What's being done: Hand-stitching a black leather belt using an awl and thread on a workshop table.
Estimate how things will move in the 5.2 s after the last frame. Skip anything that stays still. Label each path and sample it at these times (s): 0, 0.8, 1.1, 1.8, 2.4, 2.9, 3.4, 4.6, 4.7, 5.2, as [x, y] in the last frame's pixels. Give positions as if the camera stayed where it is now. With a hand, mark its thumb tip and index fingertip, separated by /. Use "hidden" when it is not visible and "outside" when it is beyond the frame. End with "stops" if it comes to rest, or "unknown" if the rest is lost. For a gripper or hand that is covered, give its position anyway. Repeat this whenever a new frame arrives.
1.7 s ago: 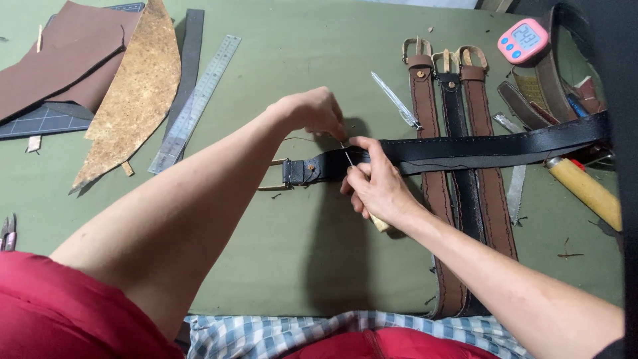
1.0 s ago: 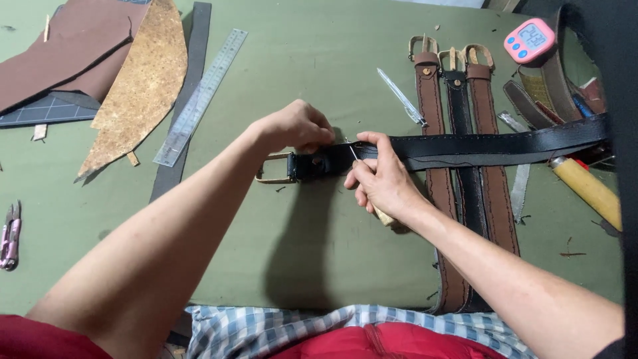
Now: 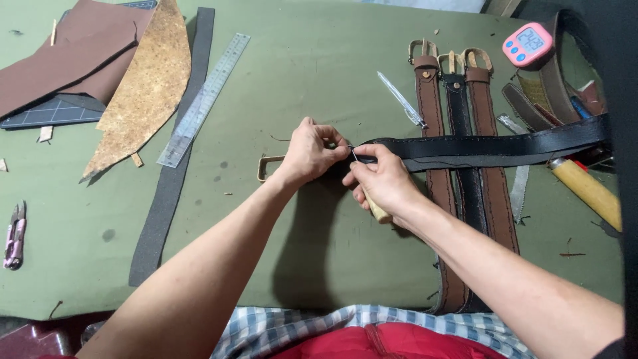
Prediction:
black leather belt with brass buckle: [439, 153] [437, 151] [434, 151] [429, 151] [429, 151] [430, 151] [428, 151] [413, 155] [455, 151] [438, 149]
wooden-handled awl: [375, 201] [379, 192] [387, 187] [383, 185] [362, 146] [365, 144] [364, 145] [410, 84] [437, 92] [437, 92]
right hand: [354, 163]/[358, 151] [360, 163]/[359, 145] [353, 142]/[358, 146] [353, 141]/[353, 143] [353, 150]/[351, 140] [357, 151]/[357, 138] [356, 152]/[355, 151] [408, 113]/[400, 108] [389, 136]/[384, 135] [368, 153]/[373, 140]

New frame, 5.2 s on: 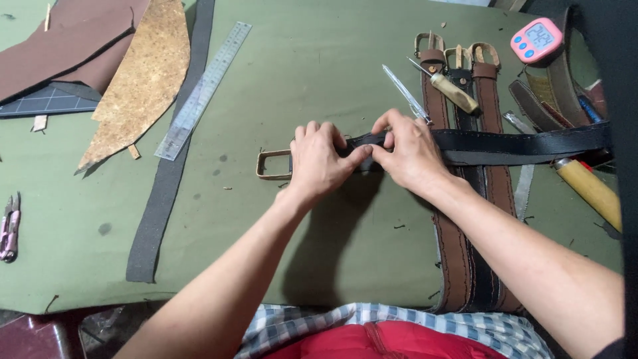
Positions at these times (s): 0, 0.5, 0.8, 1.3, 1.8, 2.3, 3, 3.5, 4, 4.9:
brown stitching thread: [349, 139] [355, 139] [354, 138] [356, 139] [359, 139] [362, 137] [360, 133] [362, 134] [365, 134] [359, 134]
left hand: [364, 151]/[341, 149] [344, 151]/[339, 152] [338, 147]/[336, 149] [342, 143]/[340, 146] [356, 142]/[352, 146] [360, 140]/[358, 142] [350, 161]/[360, 140] [351, 163]/[363, 138] [358, 143]/[360, 138] [352, 133]/[348, 134]
right hand: [374, 150]/[380, 136] [375, 147]/[374, 146] [375, 141]/[375, 145] [374, 146]/[373, 149] [361, 143]/[362, 145] [358, 143]/[362, 143] [356, 130]/[360, 139] [363, 133]/[366, 135] [363, 137]/[367, 140] [372, 140]/[373, 145]

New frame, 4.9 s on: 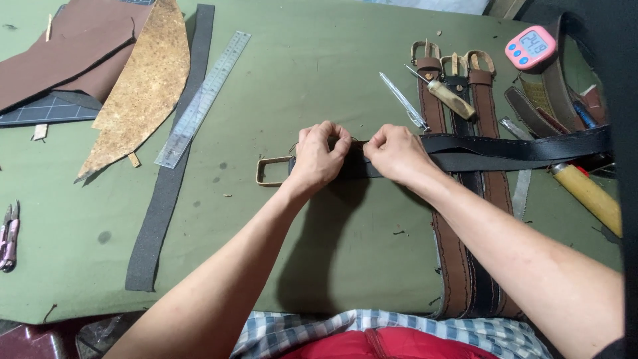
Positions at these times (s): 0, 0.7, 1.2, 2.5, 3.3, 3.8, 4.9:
black leather belt with brass buckle: [442, 153] [438, 151] [475, 151] [442, 151] stops
brown stitching thread: [357, 141] [353, 138] [363, 139] [361, 140] [344, 135] [346, 127] [329, 132]
left hand: [350, 140]/[346, 141] [350, 141]/[347, 143] [349, 143]/[346, 145] [351, 133]/[345, 135] [339, 126]/[337, 121] [336, 121]/[338, 112] [295, 116]/[286, 102]
right hand: [371, 147]/[372, 151] [358, 139]/[360, 142] [380, 134]/[380, 139] [371, 154]/[369, 148] [370, 153]/[377, 142] stops

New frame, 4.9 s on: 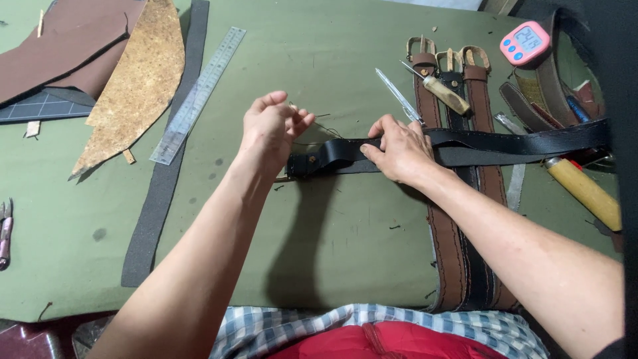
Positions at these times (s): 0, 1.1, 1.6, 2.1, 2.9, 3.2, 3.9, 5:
brown stitching thread: [325, 128] [344, 138] [339, 142] [309, 138] [344, 134] [330, 136] [305, 138] [348, 144]
left hand: [291, 112]/[282, 98] [345, 121]/[349, 131] [336, 136]/[337, 144] [278, 127]/[281, 123] [340, 137]/[338, 133] [330, 137]/[323, 138] [299, 132]/[298, 127] [348, 148]/[342, 145]
right hand: [368, 150]/[373, 140] [375, 149]/[373, 142] [373, 149]/[372, 142] [370, 151]/[371, 140] [371, 151]/[373, 141] [371, 149]/[373, 140] [370, 151]/[372, 140] [352, 147]/[355, 139]

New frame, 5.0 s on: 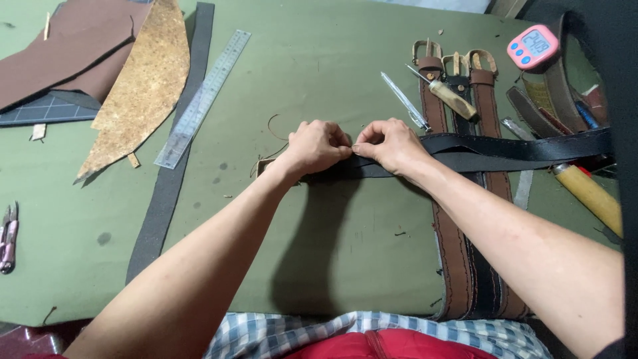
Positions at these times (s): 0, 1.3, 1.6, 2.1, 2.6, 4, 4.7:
black leather belt with brass buckle: [441, 154] [450, 150] [450, 151] [448, 151] [448, 150] [448, 149] [433, 165]
brown stitching thread: [352, 148] [351, 143] [348, 142] [340, 140] [318, 128] [335, 138] [290, 119]
left hand: [352, 152]/[347, 149] [352, 145]/[347, 150] [349, 145]/[345, 149] [333, 145]/[333, 141] [296, 125]/[299, 121] [329, 143]/[332, 138] [331, 170]/[326, 154]
right hand: [356, 151]/[359, 143] [354, 148]/[355, 142] [352, 148]/[352, 143] [353, 149]/[353, 144] [350, 151]/[352, 147] [351, 148]/[351, 144] [366, 132]/[377, 141]

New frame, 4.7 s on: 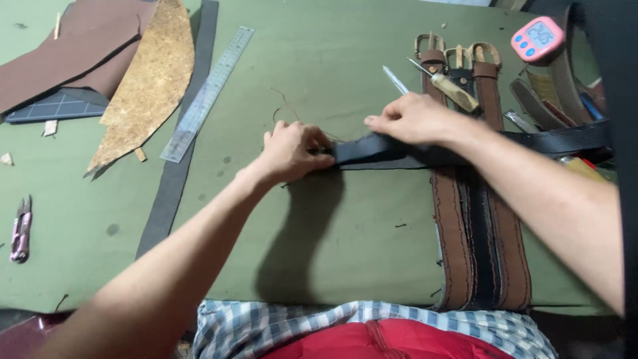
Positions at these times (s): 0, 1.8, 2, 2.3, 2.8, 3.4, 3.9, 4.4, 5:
black leather belt with brass buckle: [434, 155] [439, 151] [441, 150] [418, 155] [447, 147] [442, 144] [453, 146] [448, 146] [456, 144]
brown stitching thread: [291, 112] [291, 112] [291, 112] [291, 112] [335, 137] [344, 141] [335, 134] [311, 138] [360, 136]
left hand: [333, 161]/[328, 145] [330, 168]/[325, 150] [331, 168]/[326, 149] [332, 164]/[326, 147] [328, 140]/[328, 130] [333, 138]/[332, 133] [330, 130]/[330, 125] [266, 127]/[263, 127] [352, 128]/[357, 135]

